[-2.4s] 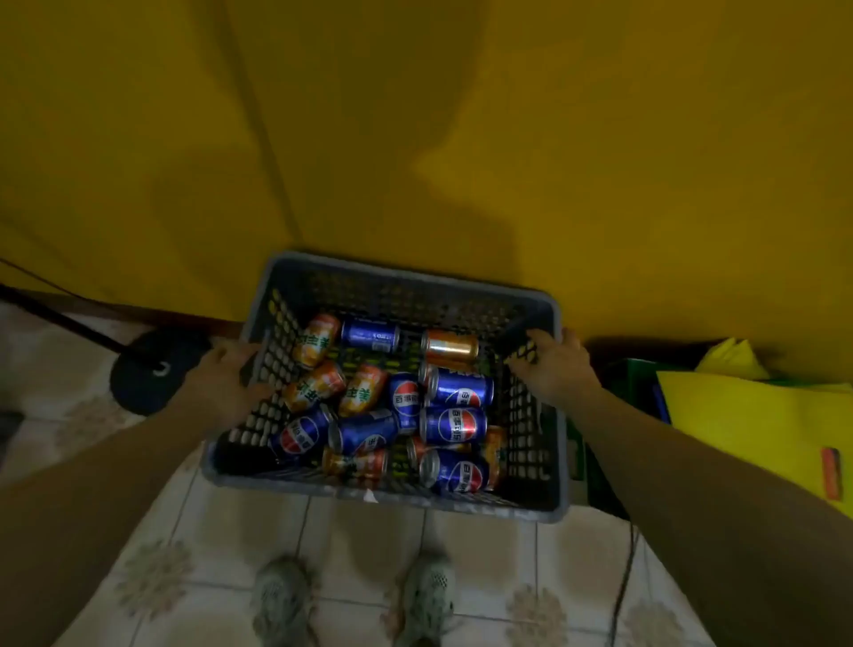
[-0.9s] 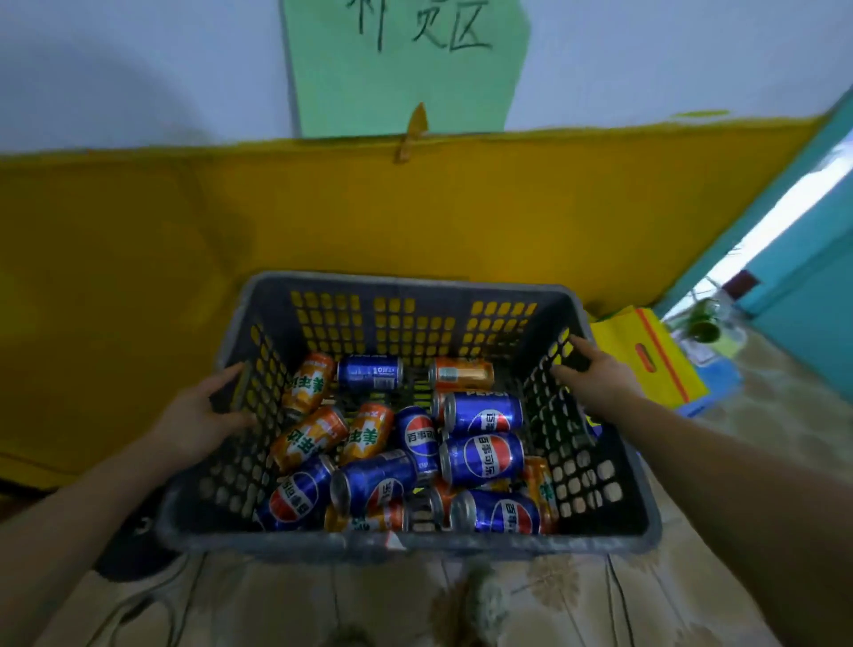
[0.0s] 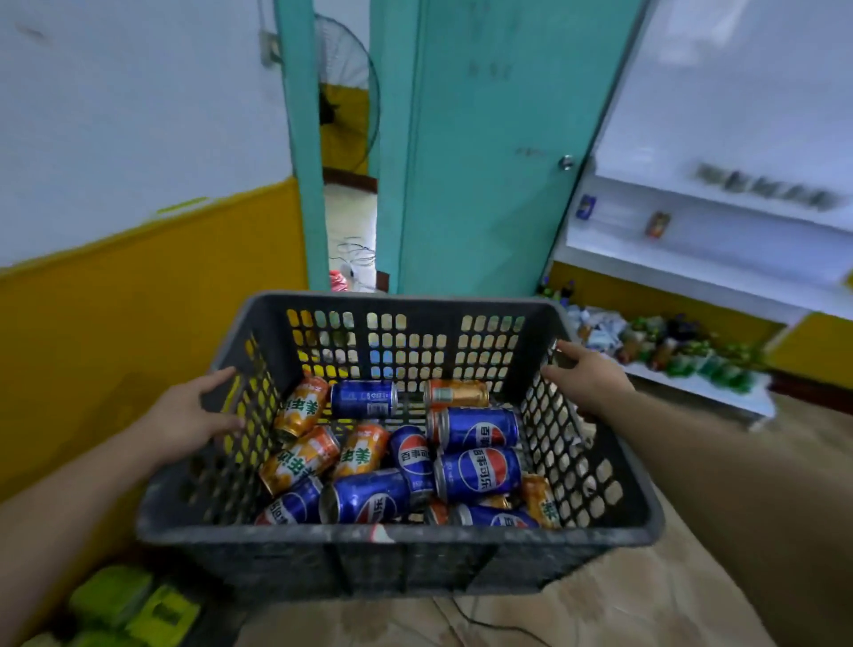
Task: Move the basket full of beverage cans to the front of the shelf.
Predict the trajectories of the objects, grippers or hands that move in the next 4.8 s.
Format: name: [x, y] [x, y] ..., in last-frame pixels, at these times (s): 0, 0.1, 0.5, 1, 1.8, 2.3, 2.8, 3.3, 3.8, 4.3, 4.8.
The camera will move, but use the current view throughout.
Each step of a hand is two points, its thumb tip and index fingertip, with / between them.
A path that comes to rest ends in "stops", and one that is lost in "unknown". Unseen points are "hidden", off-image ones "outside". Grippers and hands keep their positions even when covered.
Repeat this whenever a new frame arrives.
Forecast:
gray plastic basket: [400, 447] [428, 429] [482, 378] [559, 361] [686, 317] [788, 337] outside outside outside outside [809, 376]
left hand: [248, 424]/[235, 370] [292, 398]/[283, 348] [385, 319]/[387, 286] [477, 301]/[484, 280] [632, 267]/[634, 256] [725, 284]/[729, 272] [786, 303]/[790, 292] [824, 299]/[831, 287] [836, 303]/[837, 289] [808, 301]/[810, 291] [780, 335]/[793, 331]
right hand: [540, 363]/[557, 339] [568, 363]/[588, 340] [625, 358]/[656, 343] [689, 367]/[715, 362] [809, 341]/[842, 348] outside outside outside outside outside outside

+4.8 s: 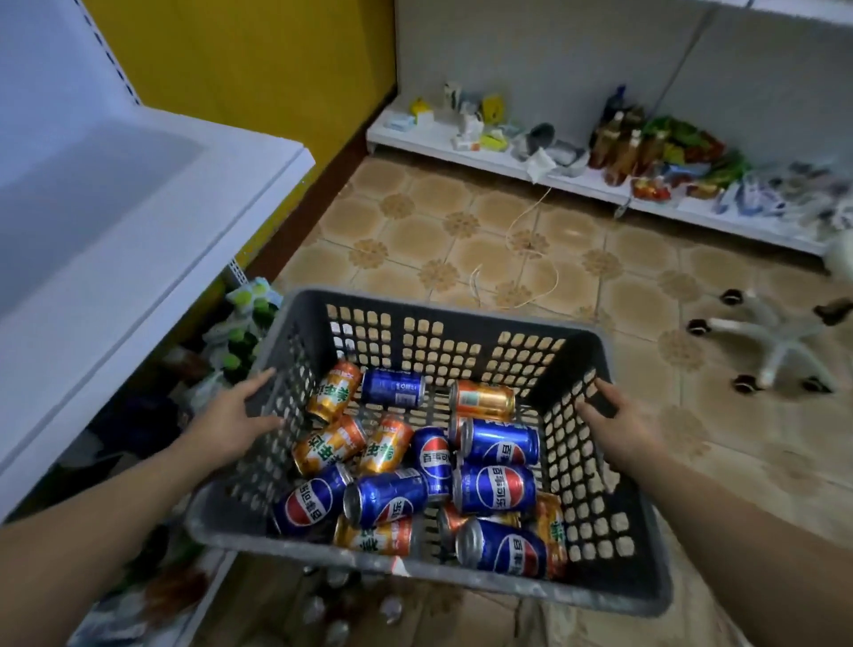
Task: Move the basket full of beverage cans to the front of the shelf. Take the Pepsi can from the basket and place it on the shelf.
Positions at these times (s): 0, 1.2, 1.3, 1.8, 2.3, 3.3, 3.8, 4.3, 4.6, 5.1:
gray plastic basket: [435, 451] [421, 434] stops
blue Pepsi can: [385, 496] [385, 496] [385, 496] [385, 496] [385, 445] outside outside outside hidden hidden
left hand: [285, 420]/[272, 366] [340, 412]/[335, 382] [343, 415]/[336, 384] [379, 469]/[380, 447] [373, 464]/[370, 442] [30, 600]/outside outside outside outside outside
right hand: [580, 403]/[598, 380] [503, 419]/[520, 404] [500, 423]/[521, 406] [412, 450]/[420, 425] [380, 449]/[388, 423] outside outside unknown

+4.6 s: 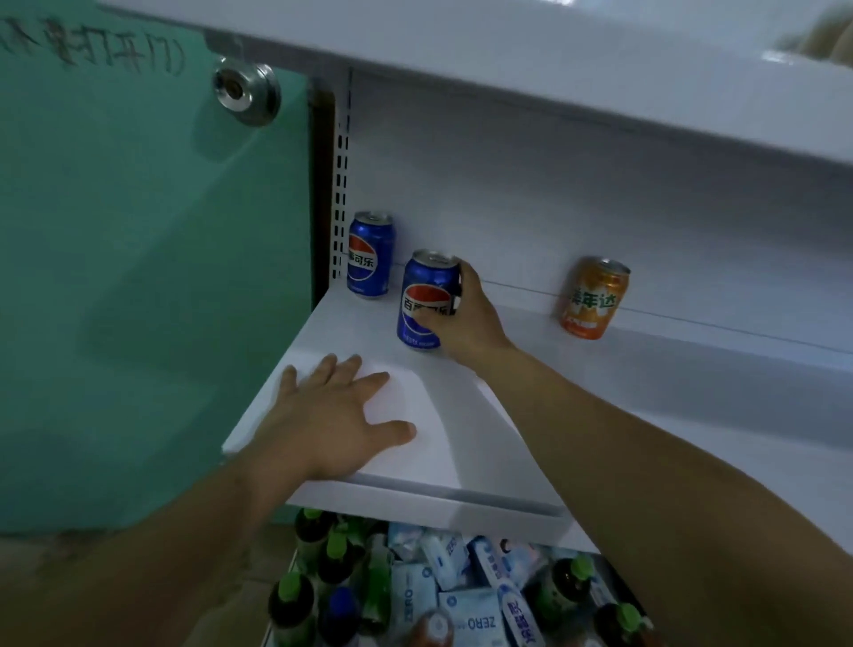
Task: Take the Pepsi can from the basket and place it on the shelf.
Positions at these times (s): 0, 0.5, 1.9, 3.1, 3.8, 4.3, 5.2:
blue Pepsi can: [428, 300] [413, 266] hidden hidden hidden hidden [425, 269]
blue Pepsi can: outside outside outside outside outside outside [515, 361]
left hand: [412, 421]/[386, 362] [408, 419]/[383, 359] outside outside outside outside [447, 426]/[418, 369]
right hand: [415, 311]/[444, 261] [402, 273]/[432, 240] outside outside outside outside [489, 345]/[519, 305]

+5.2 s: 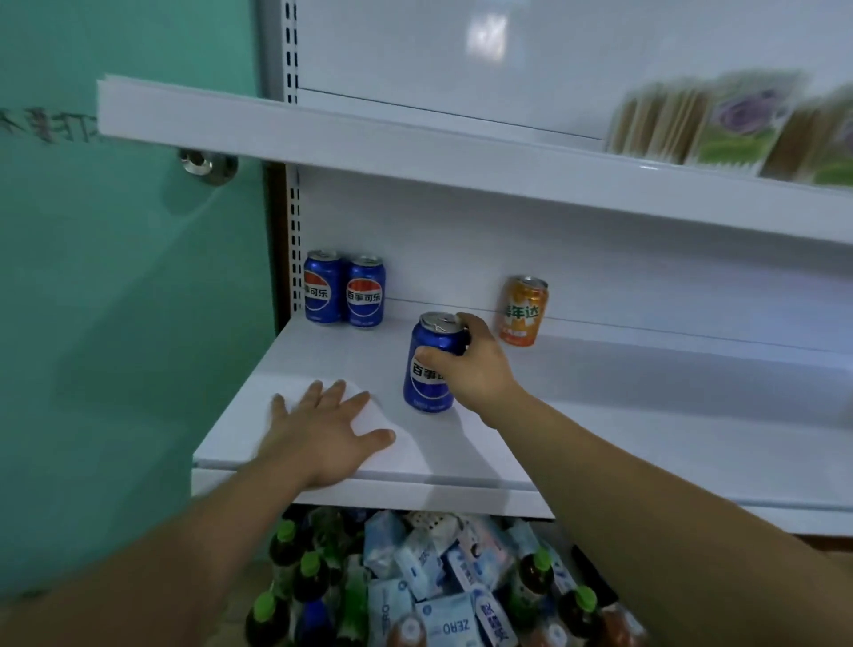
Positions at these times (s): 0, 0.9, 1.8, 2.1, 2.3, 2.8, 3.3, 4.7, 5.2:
blue Pepsi can: [435, 362] [399, 302] stops
blue Pepsi can: outside outside outside outside outside outside outside outside [600, 416]
left hand: [391, 426]/[367, 382] [385, 425]/[363, 381] [571, 484]/[536, 419] outside outside outside outside outside [493, 447]/[466, 406]
right hand: [420, 353]/[445, 320] [390, 307]/[419, 279] [654, 395]/[687, 364] outside outside outside outside outside [570, 397]/[596, 356]

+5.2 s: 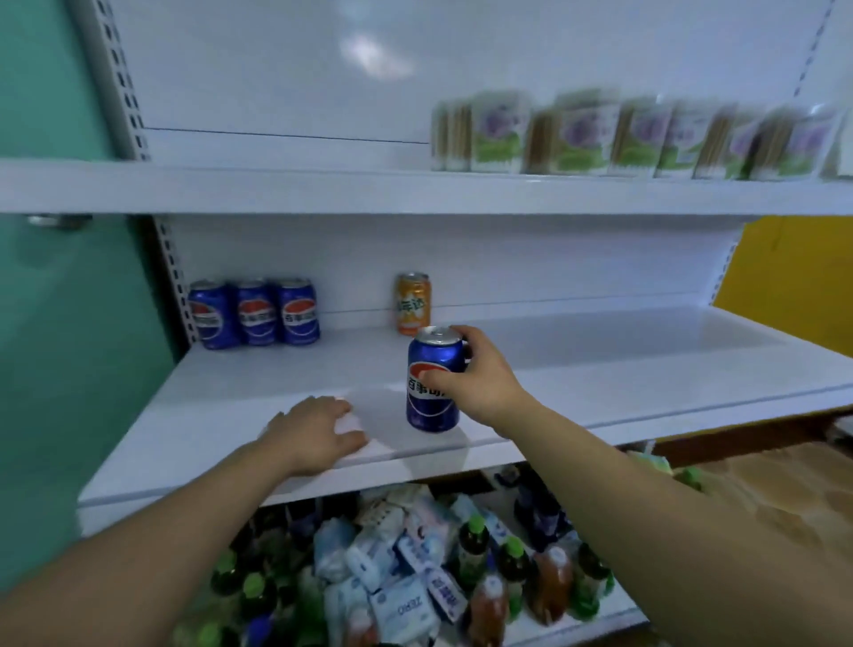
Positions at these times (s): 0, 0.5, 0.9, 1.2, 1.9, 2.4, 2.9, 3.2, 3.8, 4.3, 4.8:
blue Pepsi can: [435, 379] [332, 346] [327, 322] [326, 313] stops
blue Pepsi can: outside outside outside outside outside outside outside outside outside outside [672, 400]
left hand: [372, 428]/[351, 398] [307, 430]/[289, 394] [306, 430]/[288, 394] [304, 430]/[286, 394] [323, 426]/[299, 399] outside/[739, 582] outside outside outside [830, 592]/[813, 588] [678, 463]/[659, 416]
right hand: [417, 369]/[440, 330] [316, 348]/[336, 316] [317, 335]/[337, 299] [319, 321]/[338, 292] [422, 339]/[442, 315] outside outside outside outside outside [667, 383]/[678, 368]

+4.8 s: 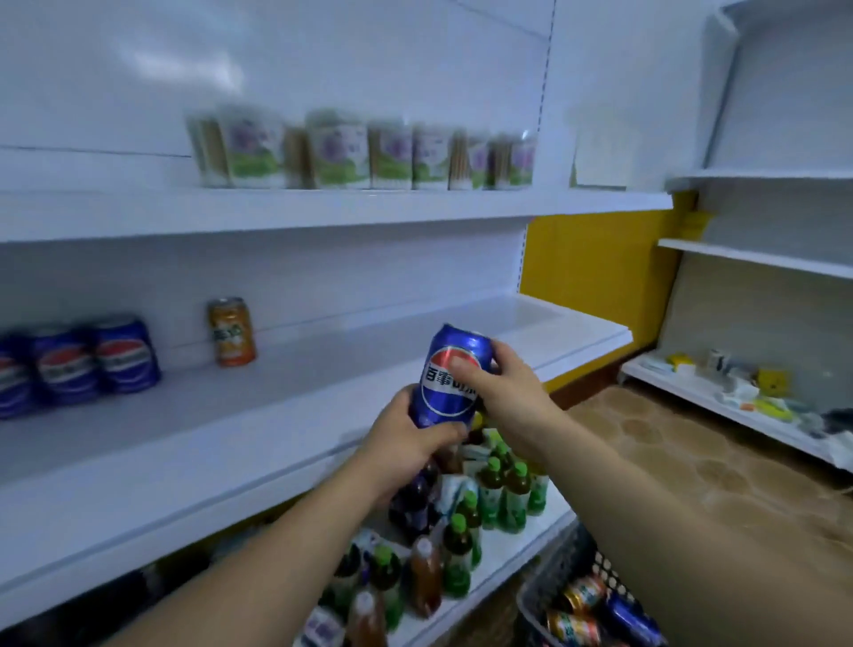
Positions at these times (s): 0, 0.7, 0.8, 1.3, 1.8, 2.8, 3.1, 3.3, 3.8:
blue Pepsi can: [449, 379] [69, 451] [39, 443] outside outside hidden hidden hidden hidden
left hand: [463, 433]/[445, 395] outside outside outside outside [460, 537]/[443, 484] outside/[583, 594] outside/[625, 640] outside
right hand: [445, 365]/[458, 350] [60, 456]/[99, 388] [26, 452]/[69, 382] outside outside [456, 442]/[482, 400] [695, 578]/[719, 537] outside/[798, 640] outside

